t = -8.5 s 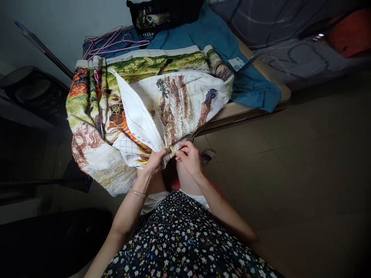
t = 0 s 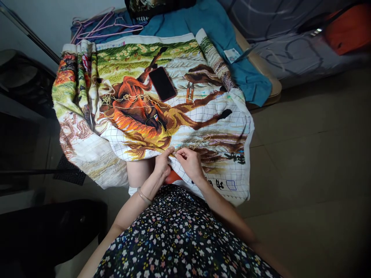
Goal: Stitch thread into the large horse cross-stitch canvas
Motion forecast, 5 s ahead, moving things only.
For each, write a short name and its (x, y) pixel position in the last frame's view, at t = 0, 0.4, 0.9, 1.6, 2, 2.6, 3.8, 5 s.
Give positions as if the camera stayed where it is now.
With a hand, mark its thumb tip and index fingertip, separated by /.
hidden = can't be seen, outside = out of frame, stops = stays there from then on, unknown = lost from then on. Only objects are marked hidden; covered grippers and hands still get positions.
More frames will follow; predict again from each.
right hand: (176, 154)/(176, 157) (175, 152)/(175, 155) (177, 146)/(176, 147) (184, 150)/(182, 149) (182, 153)/(177, 151) (181, 152)/(176, 151) (175, 152)/(174, 155) (175, 148)/(176, 146)

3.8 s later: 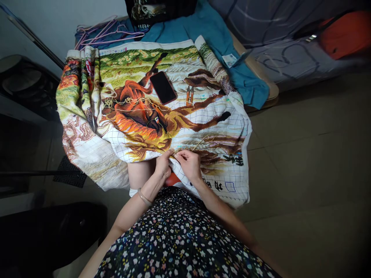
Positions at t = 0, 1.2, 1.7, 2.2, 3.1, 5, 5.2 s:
needle with yellow thread: (174, 155) (175, 151) (306, 122) (263, 129) (177, 153) (258, 137) (184, 150)
right hand: (176, 154)/(175, 157) (176, 150)/(176, 148) (359, 129)/(347, 137) (293, 131)/(290, 138) (180, 154)/(176, 153) (307, 123)/(305, 137) (185, 151)/(184, 150)

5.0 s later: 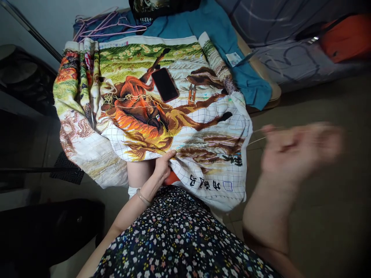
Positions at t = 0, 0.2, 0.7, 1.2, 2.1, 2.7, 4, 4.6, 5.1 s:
needle with yellow thread: (262, 138) (185, 149) (178, 152) (178, 152) (177, 153) (177, 153) (249, 133) (178, 150) (177, 150)
right hand: (314, 125)/(310, 139) (186, 150)/(185, 150) (183, 152)/(177, 151) (181, 153)/(176, 153) (180, 153)/(176, 153) (180, 151)/(176, 152) (243, 128)/(236, 133) (181, 152)/(175, 152) (180, 152)/(175, 154)

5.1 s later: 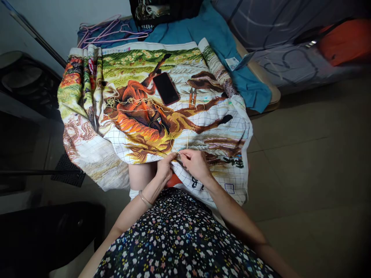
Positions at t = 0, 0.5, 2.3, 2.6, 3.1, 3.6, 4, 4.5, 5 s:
needle with yellow thread: (179, 152) (178, 153) (165, 144) (183, 138) (176, 148) (178, 150) (179, 153) (179, 153) (177, 154)
right hand: (181, 155)/(176, 156) (179, 155)/(178, 156) (163, 160)/(159, 164) (182, 144)/(174, 140) (177, 148)/(175, 150) unknown

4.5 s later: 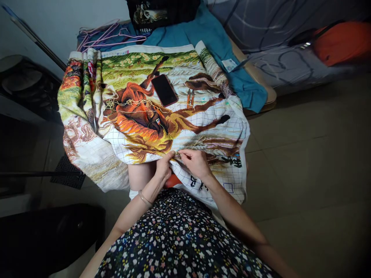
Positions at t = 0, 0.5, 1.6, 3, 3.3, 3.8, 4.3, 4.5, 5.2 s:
right hand: (182, 153)/(176, 153) (178, 155)/(176, 158) (179, 146)/(178, 148) (181, 155)/(175, 153) (180, 155)/(177, 156) (176, 155)/(176, 159) (176, 151)/(178, 147) (180, 145)/(179, 147) (183, 154)/(180, 153)

